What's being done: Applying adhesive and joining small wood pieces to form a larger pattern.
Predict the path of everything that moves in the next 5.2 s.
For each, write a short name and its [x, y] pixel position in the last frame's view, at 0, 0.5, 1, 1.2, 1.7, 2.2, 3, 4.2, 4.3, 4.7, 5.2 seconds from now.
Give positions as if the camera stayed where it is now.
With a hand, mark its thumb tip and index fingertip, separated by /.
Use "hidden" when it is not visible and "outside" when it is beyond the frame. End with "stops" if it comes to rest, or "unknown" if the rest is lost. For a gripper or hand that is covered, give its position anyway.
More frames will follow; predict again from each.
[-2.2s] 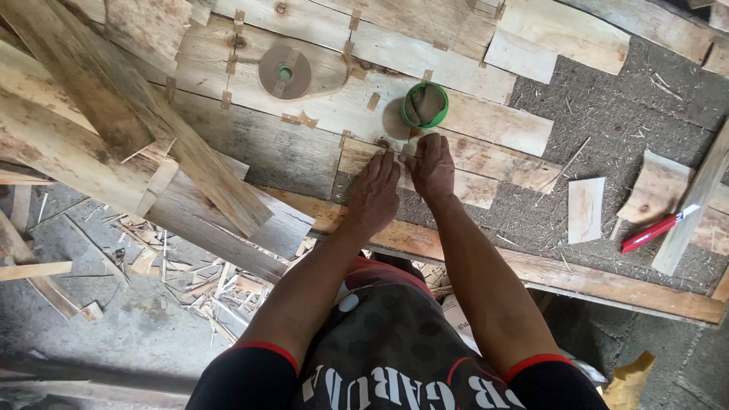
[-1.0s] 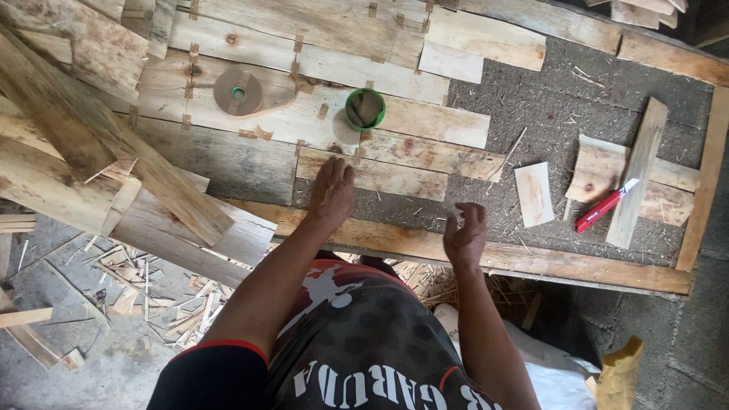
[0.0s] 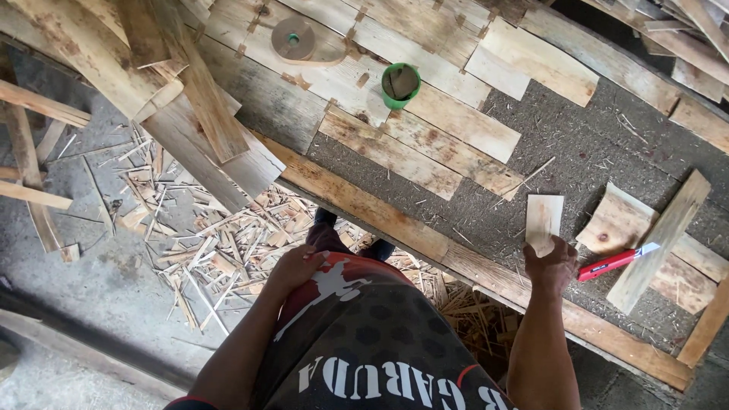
small pale rectangular veneer piece: [543, 223] [548, 236] [416, 190] [369, 181] [333, 163] [331, 151] stops
left hand: [326, 255]/[313, 251] [349, 252]/[340, 239] [364, 207]/[371, 197] [353, 194]/[356, 185] [332, 184]/[331, 182] [310, 193]/[304, 172] [314, 194]/[309, 172] [317, 194]/[312, 167] [316, 194]/[312, 168] [316, 193]/[312, 167] [323, 189]/[319, 157]
right hand: [522, 249]/[556, 239] [559, 250]/[566, 253] [427, 209]/[429, 207] [387, 197]/[389, 193] [356, 189]/[361, 188] [356, 170]/[358, 170] [353, 171]/[354, 171] [357, 172]/[361, 172] stops

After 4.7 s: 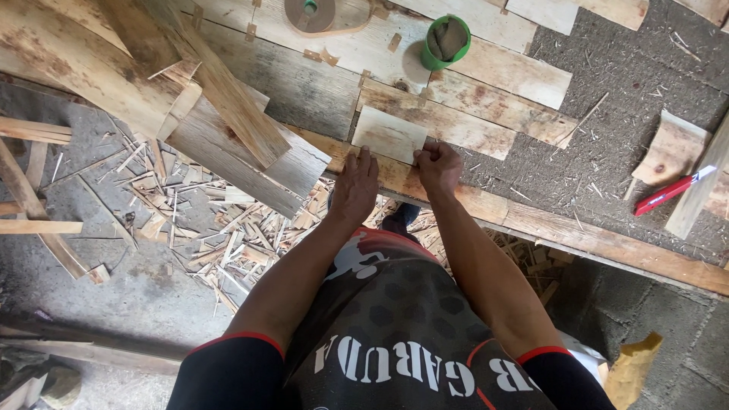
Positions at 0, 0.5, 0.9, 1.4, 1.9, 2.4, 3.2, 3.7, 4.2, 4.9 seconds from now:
small pale rectangular veneer piece: [390, 136] [389, 136] [390, 137] [405, 142] [402, 143] [396, 144] [388, 147] [385, 152] stops
red utility knife: [671, 191] [671, 191] [671, 191] [671, 191] [663, 198] [667, 196] [407, 144] [387, 137] stops
left hand: [379, 183]/[370, 155] [385, 177]/[378, 143] [385, 174]/[379, 147] [383, 177]/[395, 151] [379, 179]/[393, 156] [395, 184]/[392, 142] [384, 175]/[387, 152] [383, 181]/[390, 147] stops
right hand: [418, 152]/[423, 148] [419, 152]/[423, 149] [482, 172]/[484, 166] [644, 218]/[663, 214] [655, 189]/[678, 200] [666, 190]/[672, 190] [419, 145]/[409, 131] [405, 142]/[388, 128] stops

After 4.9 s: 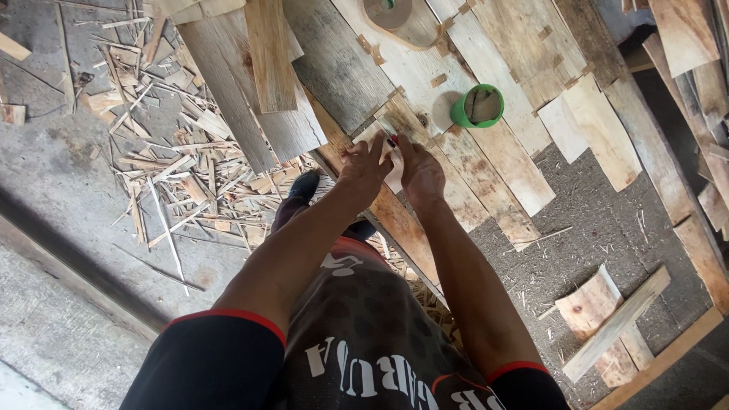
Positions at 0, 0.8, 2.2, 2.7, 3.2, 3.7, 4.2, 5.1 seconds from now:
small pale rectangular veneer piece: [383, 156] [380, 151] [505, 285] [515, 279] stops
red utility knife: [393, 141] [391, 136] [536, 309] [527, 287] [525, 288] [517, 290] [513, 297] [493, 305]
left hand: [363, 182]/[390, 154] [359, 186]/[383, 148] [502, 276]/[518, 257] [490, 284]/[505, 286] [483, 275]/[505, 283] [481, 275]/[505, 283] stops
right hand: [408, 159]/[400, 136] [403, 154]/[399, 132] [525, 318]/[539, 304] [517, 301]/[529, 287] [511, 309]/[526, 287] [502, 317]/[518, 290] [499, 321]/[512, 296] [483, 324]/[494, 304]

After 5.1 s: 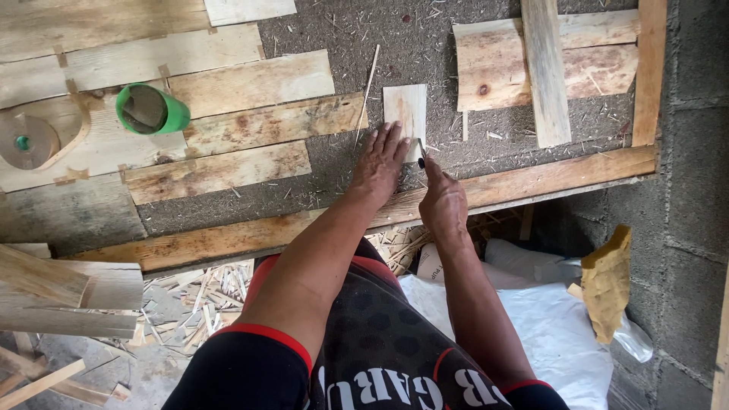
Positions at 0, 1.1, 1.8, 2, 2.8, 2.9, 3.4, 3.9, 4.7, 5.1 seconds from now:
small pale rectangular veneer piece: [404, 122] [411, 124] [389, 148] [347, 158] [290, 205] [281, 212] [232, 242] [199, 233] [177, 249] [201, 215]
red utility knife: [424, 163] [460, 128] [465, 153] stops
long thin wood splinter: [368, 91] [368, 91] [368, 91] [368, 91] [368, 91] [368, 91] [407, 72] [461, 261] hidden hidden
narrow pale veneer strip: hidden [427, 125] [408, 135] [371, 130] [390, 91] [384, 67] [408, 50] [460, 244] hidden hidden
left hand: [375, 162]/[408, 136] [401, 164]/[410, 80] [382, 137]/[370, 116] [334, 151]/[331, 144] [275, 198]/[271, 190] [264, 208]/[259, 201] [213, 251]/[201, 241] [178, 238]/[171, 225] [167, 241]/[162, 225] [143, 248]/[139, 231]
right hand: [439, 184]/[429, 157] [475, 168]/[464, 130] [433, 138]/[432, 134] [421, 143]/[424, 142] [387, 111]/[385, 104] [385, 84]/[390, 81] [407, 79]/[408, 84] [456, 253]/[486, 239] [230, 234]/[234, 221] [248, 205]/[256, 193]

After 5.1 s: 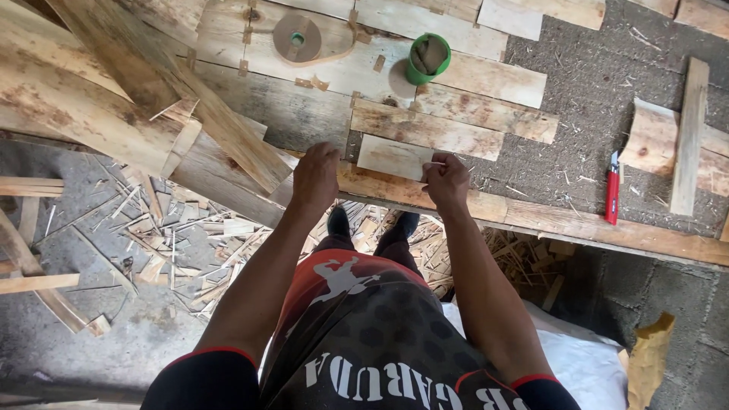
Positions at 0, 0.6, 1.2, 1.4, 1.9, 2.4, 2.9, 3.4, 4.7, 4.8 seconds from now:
small pale rectangular veneer piece: [395, 157] [378, 149] [378, 149] [378, 151] stops
left hand: [329, 167]/[336, 151] [336, 173]/[341, 150] [335, 174]/[342, 150] [336, 173]/[343, 150] [336, 173]/[342, 151] [338, 172]/[344, 162] [335, 171]/[342, 158] [337, 158]/[332, 138] outside outside
right hand: [426, 165]/[432, 159] [407, 153]/[409, 151] [408, 154]/[415, 153] [408, 154]/[413, 156] [407, 156]/[413, 159] [405, 155]/[412, 159] [406, 155]/[412, 157] [425, 153]/[425, 157] [438, 258]/[437, 255] [437, 266]/[437, 263]

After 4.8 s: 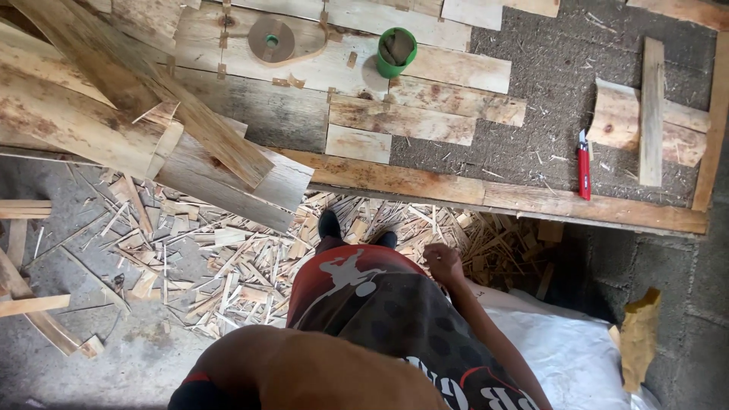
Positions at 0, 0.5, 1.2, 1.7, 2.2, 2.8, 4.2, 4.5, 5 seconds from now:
small piece of brown paper tape: [296, 82] [296, 82] [298, 85] [299, 87] [360, 133] [346, 123] [362, 106] [374, 89] [397, 69]
left hand: outside/[443, 391] [330, 161]/[327, 160] [300, 87]/[281, 82] [301, 84]/[297, 87] [354, 137]/[354, 134] [348, 123]/[345, 121] [359, 104]/[356, 103] [371, 87]/[370, 88] [384, 54]/[378, 41]
right hand: [428, 250]/[427, 248] [448, 274]/[447, 271] [431, 264]/[432, 257] [417, 257]/[419, 254] [375, 127]/[364, 132] [352, 125]/[352, 123] [365, 109]/[368, 107] [380, 99]/[381, 99] [403, 71]/[413, 69]

